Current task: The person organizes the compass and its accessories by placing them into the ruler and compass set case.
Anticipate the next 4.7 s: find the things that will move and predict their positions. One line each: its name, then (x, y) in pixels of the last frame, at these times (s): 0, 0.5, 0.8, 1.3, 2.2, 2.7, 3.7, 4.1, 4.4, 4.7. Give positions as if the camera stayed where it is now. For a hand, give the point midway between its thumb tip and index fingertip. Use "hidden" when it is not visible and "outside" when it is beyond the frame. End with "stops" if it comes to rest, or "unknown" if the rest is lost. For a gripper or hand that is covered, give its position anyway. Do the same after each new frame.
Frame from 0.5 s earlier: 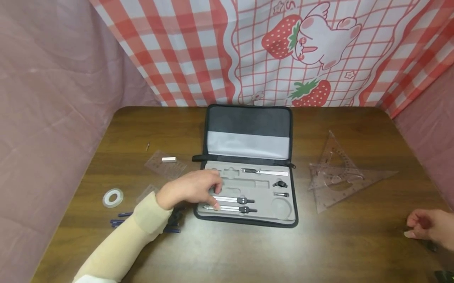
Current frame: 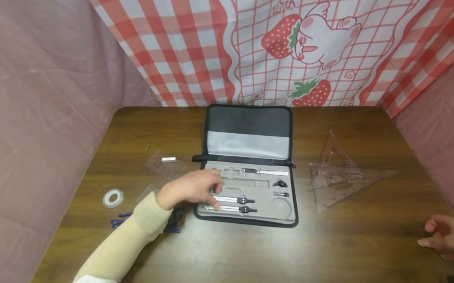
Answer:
small black lead case: hidden (400, 224) (333, 203) (259, 190) (233, 190) stops
left hand: (222, 200) (222, 200) (222, 199) (231, 195) (237, 189) (238, 190) (233, 195) stops

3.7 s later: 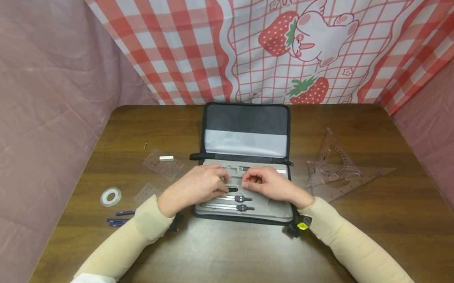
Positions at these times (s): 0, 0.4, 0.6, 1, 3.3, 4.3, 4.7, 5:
left hand: (231, 194) (231, 194) (230, 192) (232, 192) (213, 182) (165, 163) (176, 160) (176, 163)

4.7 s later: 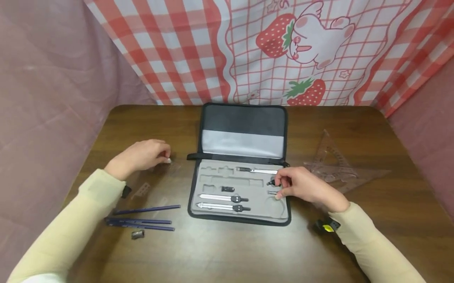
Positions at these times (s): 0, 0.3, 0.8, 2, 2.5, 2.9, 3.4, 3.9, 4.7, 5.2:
white eraser: (168, 160) (166, 163) (214, 162) hidden (229, 172) (229, 170) stops
small metal compass tip: (143, 146) (143, 146) (143, 146) (143, 146) (143, 146) (143, 146) (143, 146) (143, 146) (172, 149) (190, 151)
left hand: (173, 160) (173, 163) (218, 164) (238, 174) (230, 179) (230, 178) (179, 169) (147, 161) (149, 149) (190, 149)

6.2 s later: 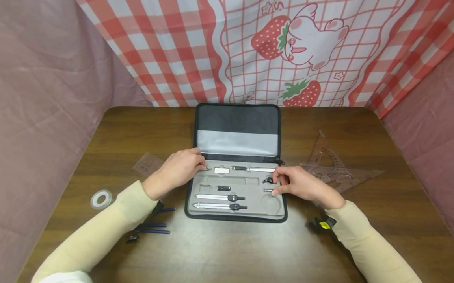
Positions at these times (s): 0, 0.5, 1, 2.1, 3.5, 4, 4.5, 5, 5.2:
left hand: (210, 168) (210, 167) (207, 169) (209, 172) (208, 165) (211, 168) (212, 169) (202, 165) (183, 169)

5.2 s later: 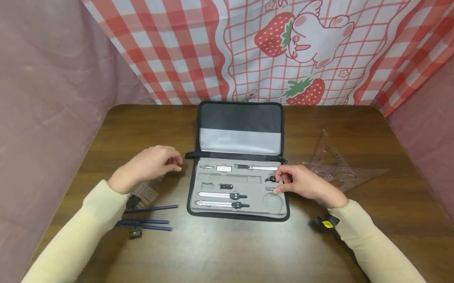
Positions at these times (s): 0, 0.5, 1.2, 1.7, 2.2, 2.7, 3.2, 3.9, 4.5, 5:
blue pencil: (148, 209) (144, 209) (155, 200) (206, 174) (226, 176) (234, 176) (231, 176) (230, 176) (236, 175) (236, 175)
blue pencil: (140, 221) (140, 221) (140, 221) (140, 221) (140, 221) (140, 221) (140, 221) (140, 221) (143, 218) (178, 195)
left hand: (186, 167) (155, 202) (160, 200) (209, 175) (229, 175) (235, 176) (236, 175) (173, 183) (150, 216) unknown

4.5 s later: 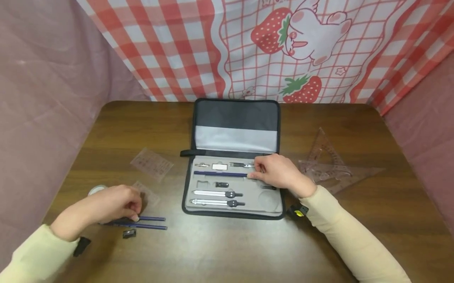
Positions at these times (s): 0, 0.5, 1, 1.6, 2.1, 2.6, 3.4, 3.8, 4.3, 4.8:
blue pencil: (135, 218) (172, 194) (200, 177) (228, 176) (231, 178) (232, 178) (223, 177) stops
blue pencil: (135, 226) (135, 226) (135, 226) (135, 226) (135, 226) (135, 226) (135, 226) (135, 226) (162, 221) (148, 212)

